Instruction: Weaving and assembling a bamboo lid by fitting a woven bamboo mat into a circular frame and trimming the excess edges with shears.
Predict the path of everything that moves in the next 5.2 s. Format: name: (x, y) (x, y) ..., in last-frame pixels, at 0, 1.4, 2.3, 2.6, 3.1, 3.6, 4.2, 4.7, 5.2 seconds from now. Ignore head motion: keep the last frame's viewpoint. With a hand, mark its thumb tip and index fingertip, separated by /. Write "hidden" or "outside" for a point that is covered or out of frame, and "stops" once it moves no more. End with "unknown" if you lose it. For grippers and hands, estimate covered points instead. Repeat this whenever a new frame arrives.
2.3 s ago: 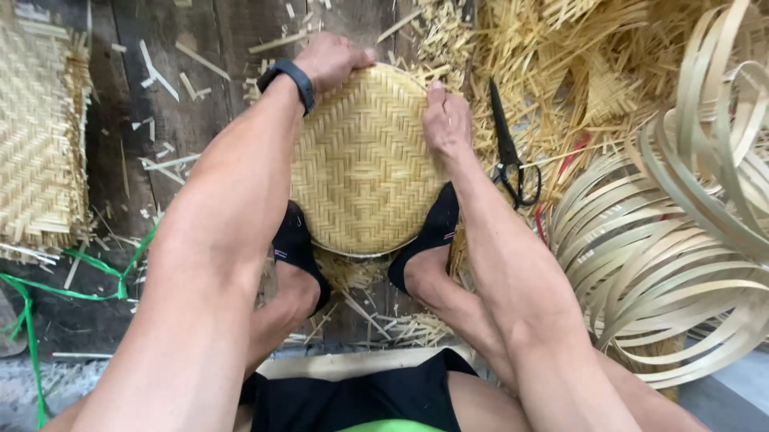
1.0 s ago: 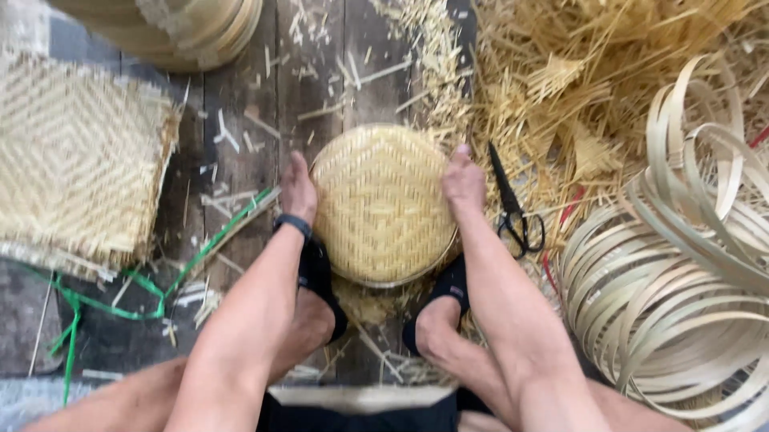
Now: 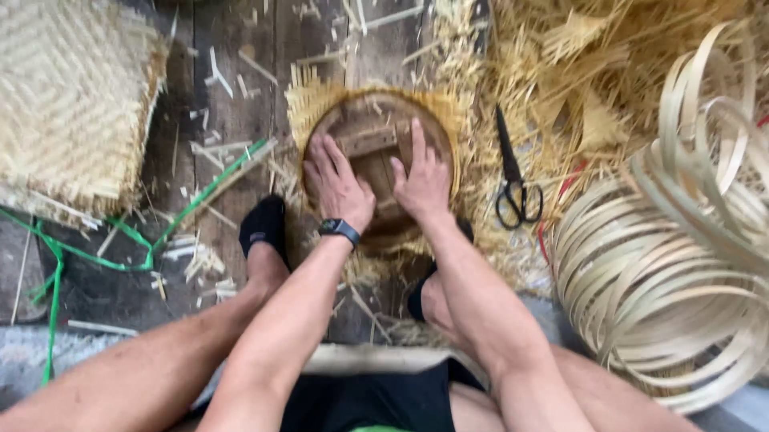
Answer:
round woven bamboo lid: (377, 168) (371, 151) (377, 158) (377, 161) (379, 171) (379, 169) (381, 167) (380, 178) (383, 178)
round wooden mold: (377, 168) (371, 154) (376, 157) (376, 161) (379, 171) (379, 169) (381, 167) (380, 178) (383, 178)
black shears: (512, 174) (480, 181) (458, 177) (449, 161) (460, 161) (474, 164) (472, 166) (455, 154) (441, 150)
left hand: (362, 182)/(326, 139) (420, 138)/(363, 124) (425, 183)/(383, 141) (423, 191)/(384, 146) (416, 214)/(394, 159) (394, 225)/(399, 167) (432, 193)/(392, 134) (421, 217)/(412, 149) (402, 232)/(425, 173)
right hand: (394, 161)/(424, 121) (490, 210)/(509, 199) (482, 203)/(489, 205) (483, 185)/(490, 183) (486, 168)/(503, 179) (492, 174)/(513, 185) (495, 182)/(512, 179) (497, 183)/(510, 181) (493, 175)/(504, 176)

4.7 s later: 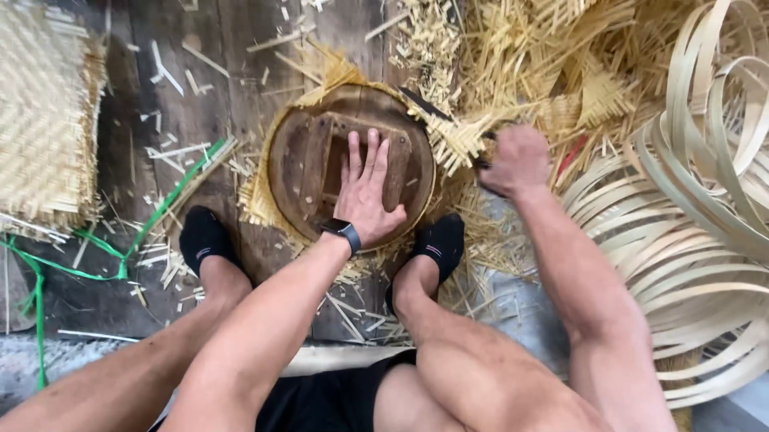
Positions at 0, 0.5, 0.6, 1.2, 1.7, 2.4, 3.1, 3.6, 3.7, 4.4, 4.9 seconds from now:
round woven bamboo lid: (350, 167) (354, 166) (355, 165) (343, 158) (350, 162) (359, 151) (358, 150) (361, 162) (359, 159) (376, 160) (366, 163)
round wooden mold: (350, 167) (354, 166) (355, 165) (343, 158) (350, 162) (359, 151) (358, 150) (361, 162) (359, 159) (376, 163) (366, 165)
black shears: (447, 122) (430, 121) (438, 126) (412, 98) (428, 113) (451, 109) (423, 93) (459, 120) (438, 115) (512, 96) (512, 96)
left hand: (400, 206)/(382, 132) (380, 224)/(400, 158) (376, 225)/(400, 160) (404, 185)/(364, 140) (394, 215)/(380, 156) (358, 233)/(389, 177) (405, 193)/(378, 129) (379, 226)/(395, 160) (374, 229)/(398, 165) (406, 63)/(398, 63) (402, 84)/(381, 81)
right hand: (492, 157)/(506, 154) (486, 149)/(498, 149) (475, 134)/(485, 141) (502, 133)/(494, 128) (475, 134)/(484, 128) (485, 140)/(503, 131) (469, 127)/(484, 115) (508, 154)/(521, 147) (481, 149)/(495, 135) (476, 160)/(476, 158) (438, 167)/(440, 169)

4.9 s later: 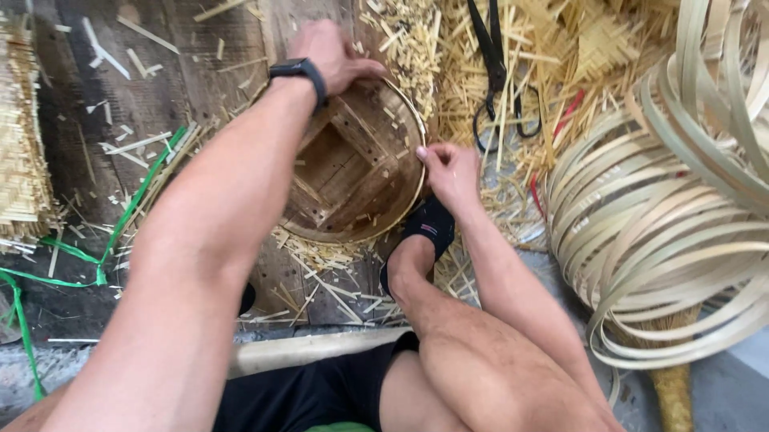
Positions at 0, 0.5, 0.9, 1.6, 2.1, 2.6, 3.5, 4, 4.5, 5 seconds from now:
round woven bamboo lid: (342, 154) (343, 156) (349, 110) (337, 128) (343, 41) hidden hidden hidden hidden hidden
round wooden mold: (342, 156) (342, 157) (348, 109) (340, 136) (418, 127) (349, 126) (392, 125) (353, 104) (342, 103) hidden
square woven bamboo mat: (18, 126) (18, 126) (18, 126) (18, 126) (18, 126) (18, 126) outside outside outside (301, 122)
left hand: (375, 62)/(352, 61) (261, 118)/(252, 114) (297, 187)/(287, 182) (306, 201)/(285, 191) (319, 127)/(322, 110) (85, 128)/outside outside (90, 183)/(79, 174) outside (317, 236)/(332, 217)
right hand: (421, 153)/(424, 154) (426, 165)/(430, 154) (430, 155)/(433, 156) (292, 118)/(343, 71) (490, 167)/(464, 104) (421, 152)/(379, 72) (463, 139)/(461, 126) (413, 156)/(409, 173) (410, 168)/(412, 184) (426, 128)/(425, 124)

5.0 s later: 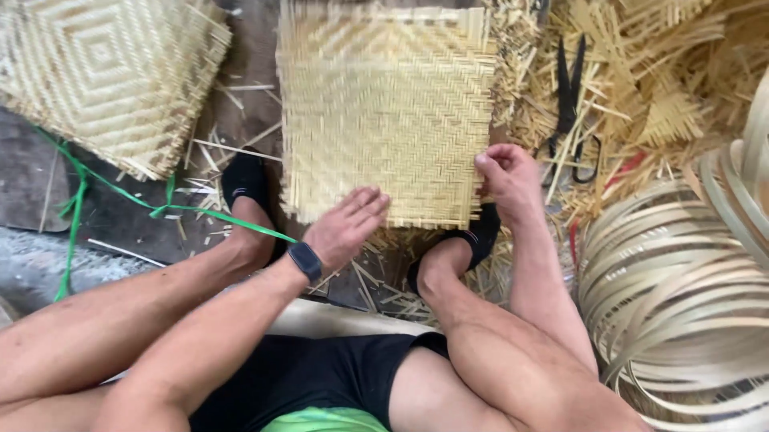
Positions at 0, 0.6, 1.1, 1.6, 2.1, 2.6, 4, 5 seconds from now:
square woven bamboo mat: (387, 118) (406, 112) (447, 141) (403, 103) (417, 105) (409, 130) stops
bamboo hoop: hidden hidden hidden hidden hidden outside (434, 152) (426, 116)
left hand: (365, 222)/(384, 209) (323, 114)/(311, 108) (425, 213)/(430, 202) (320, 107)/(303, 90) (359, 131)/(329, 97) (359, 141)/(330, 90) (305, 83)/(307, 115) (286, 111)/(305, 145)
right hand: (488, 153)/(487, 150) (468, 156)/(493, 129) (403, 172)/(415, 133) (434, 160)/(456, 118) (473, 158)/(500, 141) outside (615, 122)/(597, 179) (585, 156)/(540, 173)

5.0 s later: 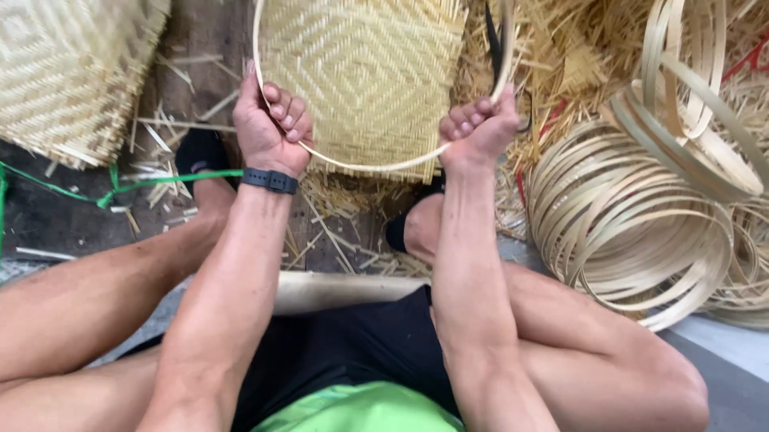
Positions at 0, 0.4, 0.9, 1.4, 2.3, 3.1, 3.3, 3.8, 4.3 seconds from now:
square woven bamboo mat: (361, 78) (361, 78) (361, 78) (361, 78) (371, 81) (362, 101) (362, 92) (362, 93) (358, 79)
bamboo hoop: (382, 60) (358, 72) (362, 90) (363, 95) (370, 85) (360, 114) (361, 105) (361, 107) (357, 90)
left hand: (246, 68)/(270, 99) (242, 68)/(247, 54) (275, 86)/(271, 76) (278, 84)/(270, 77) unknown
right hand: (518, 86)/(486, 103) (462, 81)/(460, 71) (444, 99)/(449, 86) (446, 103)/(447, 97) (321, 170)/(321, 126) (390, 15)/(382, 19) (379, 10)/(379, 17) (377, 10)/(380, 24) (393, 5)/outside

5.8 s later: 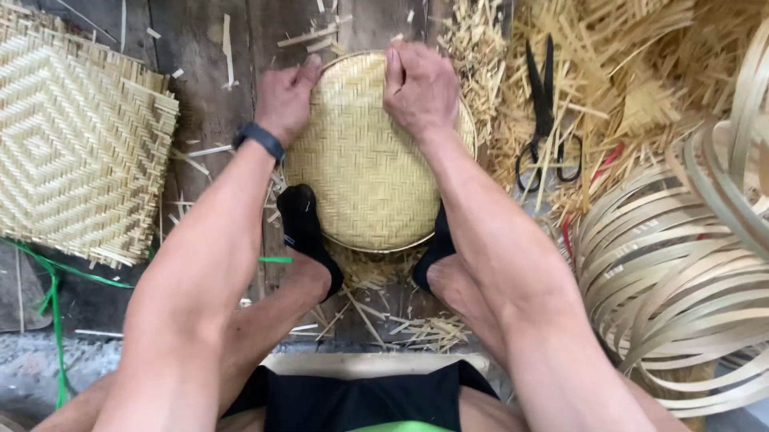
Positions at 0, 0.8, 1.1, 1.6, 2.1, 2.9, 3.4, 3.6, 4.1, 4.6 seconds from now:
round wooden mold: hidden hidden hidden (378, 157) (377, 181) (375, 177) (365, 165) (367, 174) (365, 166) (378, 169)
black shears: (544, 122) (544, 122) (544, 122) (544, 122) (544, 122) (544, 122) (534, 121) (529, 142) (472, 165) (464, 126)
square woven bamboo mat: (377, 154) (382, 130) (374, 108) (379, 157) (377, 179) (376, 175) (365, 165) (367, 174) (365, 166) (378, 169)
bamboo hoop: (377, 152) (382, 130) (373, 95) (379, 161) (377, 181) (375, 177) (365, 167) (367, 174) (365, 166) (378, 169)
left hand: (319, 57)/(311, 89) (280, 82)/(279, 104) (189, 110)/(226, 92) (299, 136)/(274, 117) (412, 120)/(404, 88) (362, 187)/(337, 144) (387, 158)/(329, 129) (424, 162)/(352, 120) (420, 202)/(414, 138) (419, 212)/(428, 151)
right hand: (393, 58)/(393, 72) (494, 91)/(483, 106) (554, 86)/(511, 74) (477, 129)/(472, 131) (428, 149)/(447, 136) (523, 155)/(561, 141) (537, 156)/(568, 142) (513, 190)/(534, 169) (472, 185)/(507, 181) (488, 147)/(508, 143)

